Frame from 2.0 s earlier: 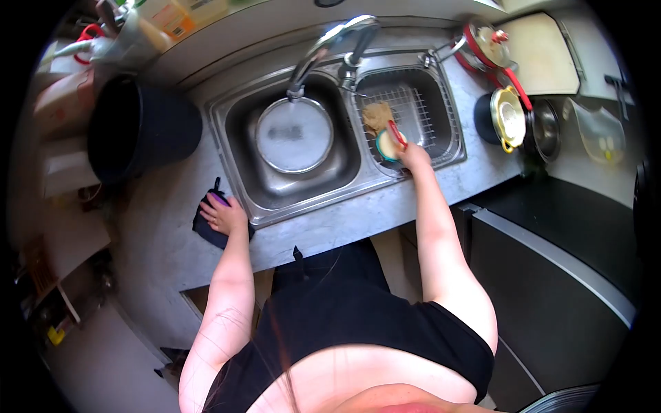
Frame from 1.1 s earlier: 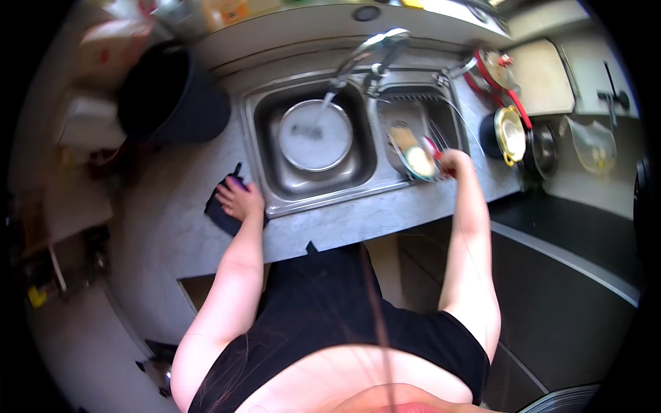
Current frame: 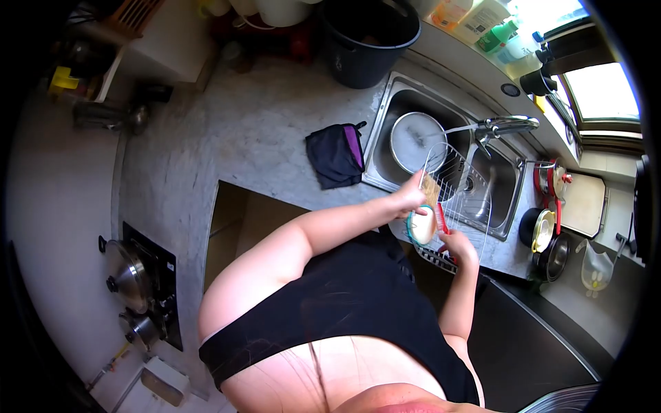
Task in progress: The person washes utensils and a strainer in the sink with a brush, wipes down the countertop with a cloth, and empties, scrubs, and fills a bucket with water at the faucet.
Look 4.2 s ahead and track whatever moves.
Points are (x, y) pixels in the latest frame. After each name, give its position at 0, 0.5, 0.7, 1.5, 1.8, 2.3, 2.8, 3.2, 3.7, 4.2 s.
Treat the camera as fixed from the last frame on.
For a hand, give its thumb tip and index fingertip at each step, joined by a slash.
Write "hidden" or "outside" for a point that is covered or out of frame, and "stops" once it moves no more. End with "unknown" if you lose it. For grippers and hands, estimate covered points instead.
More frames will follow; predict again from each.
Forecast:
red scrub brush: (443, 222) (457, 184) (444, 186) (434, 188) (436, 196) (437, 204) (429, 206) (441, 212) (478, 268) (486, 278)
wire sink basket: (452, 206) (314, 151) (249, 175) (245, 160) stops
round teal and cream sponge: (421, 224) (311, 179) (253, 186) (240, 184) stops
tan scouring cloth: (429, 190) (299, 140) (231, 162) hidden hidden hidden hidden hidden (214, 173) (214, 173)
black plastic bucket: (370, 36) (370, 36) (370, 36) (370, 36) (370, 36) (370, 36) (364, 37) (370, 80) (479, 205) (511, 206)
left hand: (425, 201)/(427, 172) (265, 176)/(253, 139) (215, 199)/(197, 177) (299, 54)/(310, 43) (306, 43)/(315, 36) (308, 43)/(311, 33) (342, 40)/(328, 21) (328, 98)/(325, 61) (460, 197)/(476, 157) (507, 202)/(511, 182)
right hand: (441, 235)/(441, 239) (451, 194)/(445, 186) (439, 193)/(435, 190) (428, 197)/(425, 193) (430, 205)/(427, 201) (430, 212)/(428, 208) (423, 216)/(421, 212) (436, 219)/(432, 216) (480, 262)/(479, 260) (484, 275)/(484, 272)

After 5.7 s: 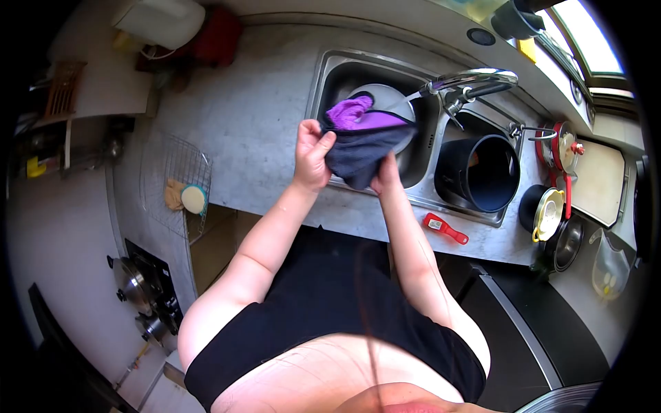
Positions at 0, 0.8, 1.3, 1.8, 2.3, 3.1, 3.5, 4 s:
dark gray and purple cloth: (366, 138) (372, 132) (363, 117) (381, 110) (380, 100) stops
metal tongs: hidden hidden hidden (388, 142) (386, 127) (381, 114) (400, 96) (411, 104)
left hand: (331, 132)/(317, 127) (370, 129)/(369, 128) (352, 112)/(365, 121) (363, 105)/(370, 105) (333, 107)/(331, 95) (365, 119)/(362, 107) (403, 96)/(408, 102) (404, 77)/(412, 88)
right hand: (385, 139)/(369, 133) (379, 139)/(380, 132) (361, 119)/(365, 119) (391, 107)/(392, 110) (387, 128)/(389, 125) (386, 132)/(381, 140) (401, 121)/(395, 128) (415, 115)/(409, 114)

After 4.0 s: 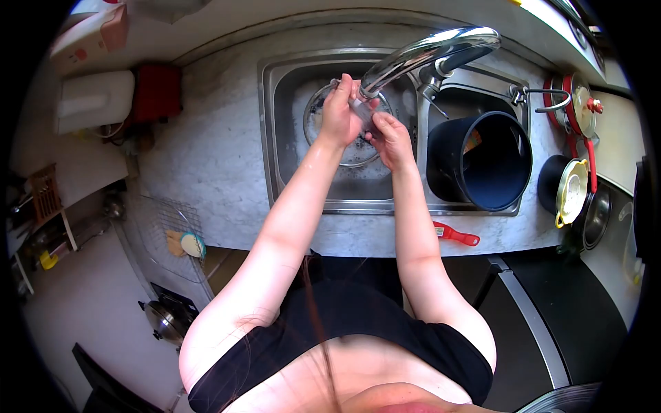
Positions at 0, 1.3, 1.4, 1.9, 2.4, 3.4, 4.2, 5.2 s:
metal tongs: (362, 108) (346, 99) (341, 112) (345, 135) (355, 126) (338, 147) (230, 222) hidden
left hand: (341, 77)/(356, 87) (314, 111)/(328, 103) (310, 124)/(325, 118) (335, 147)/(346, 145) (355, 139)/(362, 147) (335, 157)/(342, 156) (232, 188)/(230, 179) unknown
right hand: (377, 116)/(371, 116) (371, 100)/(373, 85) (367, 101)/(368, 82) (360, 102)/(361, 87) (361, 82)/(347, 81) (365, 134)/(358, 127) (299, 191)/(313, 158) (347, 209)/(367, 190)

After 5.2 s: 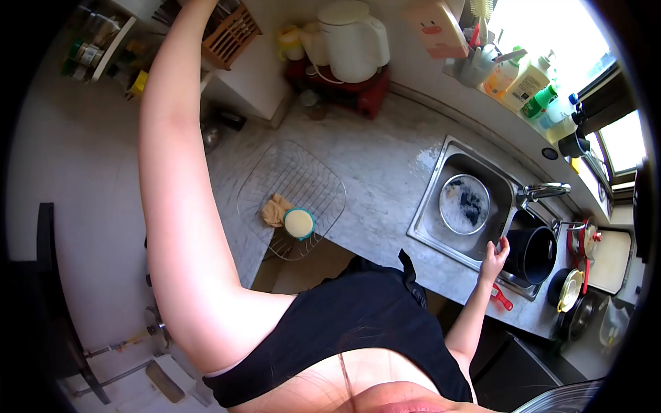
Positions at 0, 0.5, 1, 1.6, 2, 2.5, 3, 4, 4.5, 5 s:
red scrub brush: (501, 297) (501, 297) (501, 297) (499, 296) (486, 266) (457, 147) (457, 152) (480, 170) (457, 160) (438, 183)
left hand: outside outside (364, 86)/(379, 72) (383, 224)/(386, 211) (365, 219)/(352, 218) (359, 229)/(347, 231) (351, 218)/(342, 223) (358, 231)/(350, 235) (360, 228)/(352, 231) (344, 228)/(338, 231)
right hand: (492, 242)/(502, 236) (484, 240)/(495, 233) (485, 248)/(499, 244) (499, 294)/(506, 285) (488, 272)/(493, 262) (459, 158)/(462, 148) (457, 160)/(463, 152) (471, 172)/(477, 168) (455, 167)/(459, 162) (440, 184)/(443, 178)

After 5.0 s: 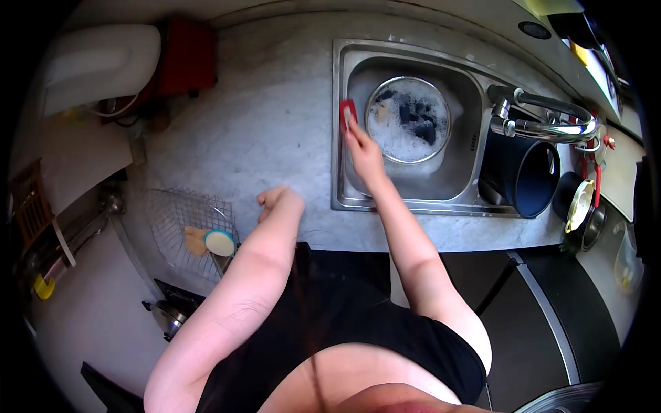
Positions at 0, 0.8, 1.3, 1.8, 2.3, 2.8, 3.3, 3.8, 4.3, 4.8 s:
red scrub brush: (348, 121) (423, 133) (423, 133) (423, 133) (423, 133) (423, 133) (423, 133) hidden hidden hidden
dark gray and purple cloth: (417, 118) (417, 118) (417, 118) (417, 118) (417, 118) (417, 118) (393, 124) (384, 130) (398, 144) (487, 184)
wet tan dishrag: (382, 113) (382, 113) (394, 117) (359, 47) (375, 56) (388, 96) (382, 90) stops
left hand: (272, 208)/(268, 213) (268, 208)/(263, 215) (262, 219)/(255, 222) (264, 222)/(256, 227) (259, 221)/(252, 228) (261, 216)/(258, 227) (259, 212)/(259, 226) (260, 208)/(261, 228) (282, 199)/(260, 206) (473, 176)/(466, 153)
right hand: (348, 129)/(350, 114) (398, 121)/(406, 100) (393, 123)/(397, 105) (322, 55)/(329, 33) (374, 68)/(365, 56) (387, 131)/(388, 118) (410, 122)/(406, 115) (393, 135)/(392, 113) (413, 130)/(416, 128) (524, 210)/(514, 190)

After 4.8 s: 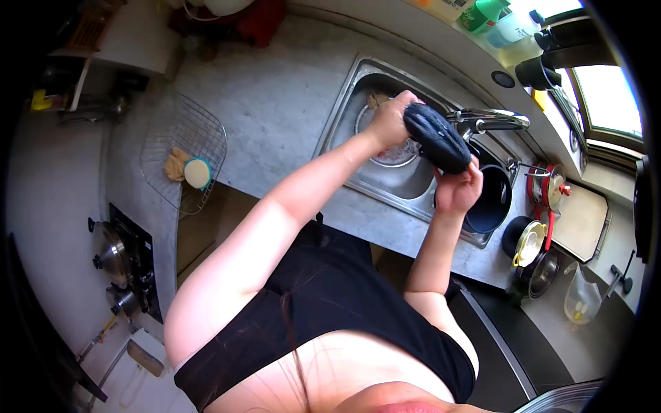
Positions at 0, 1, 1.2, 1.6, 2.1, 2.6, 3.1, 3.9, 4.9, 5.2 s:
wire sink basket: (184, 151) (184, 151) (184, 151) (184, 151) (184, 151) (184, 151) (184, 151) (133, 183) (78, 195) (78, 195)
round teal and cream sponge: (198, 172) (198, 172) (198, 172) (198, 172) (198, 172) (198, 172) (198, 172) (141, 191) (87, 203) (87, 203)
tan scouring cloth: (177, 164) (177, 164) (177, 164) (177, 164) (177, 164) (177, 164) (177, 164) (125, 189) (79, 204) (79, 204)
dark gray and purple cloth: (437, 137) (447, 138) (441, 144) (447, 170) (475, 214) (418, 182) (387, 166) (141, 193) (83, 183) (84, 182)
left hand: (426, 124)/(423, 107) (433, 120)/(428, 116) (420, 116)/(423, 121) (427, 144)/(427, 153) (423, 185)/(420, 187) (407, 183)/(408, 181) (381, 109)/(384, 115) (168, 169)/(171, 147) (164, 138)/(169, 118) (159, 118)/(180, 116)
right hand: (466, 163)/(457, 149) (434, 132)/(434, 122) (427, 135)/(428, 129) (413, 160)/(420, 155) (398, 196)/(402, 193) (380, 183)/(383, 178) (408, 140)/(410, 128) (259, 153)/(273, 142) (205, 143)/(224, 112) (214, 138)/(217, 129)

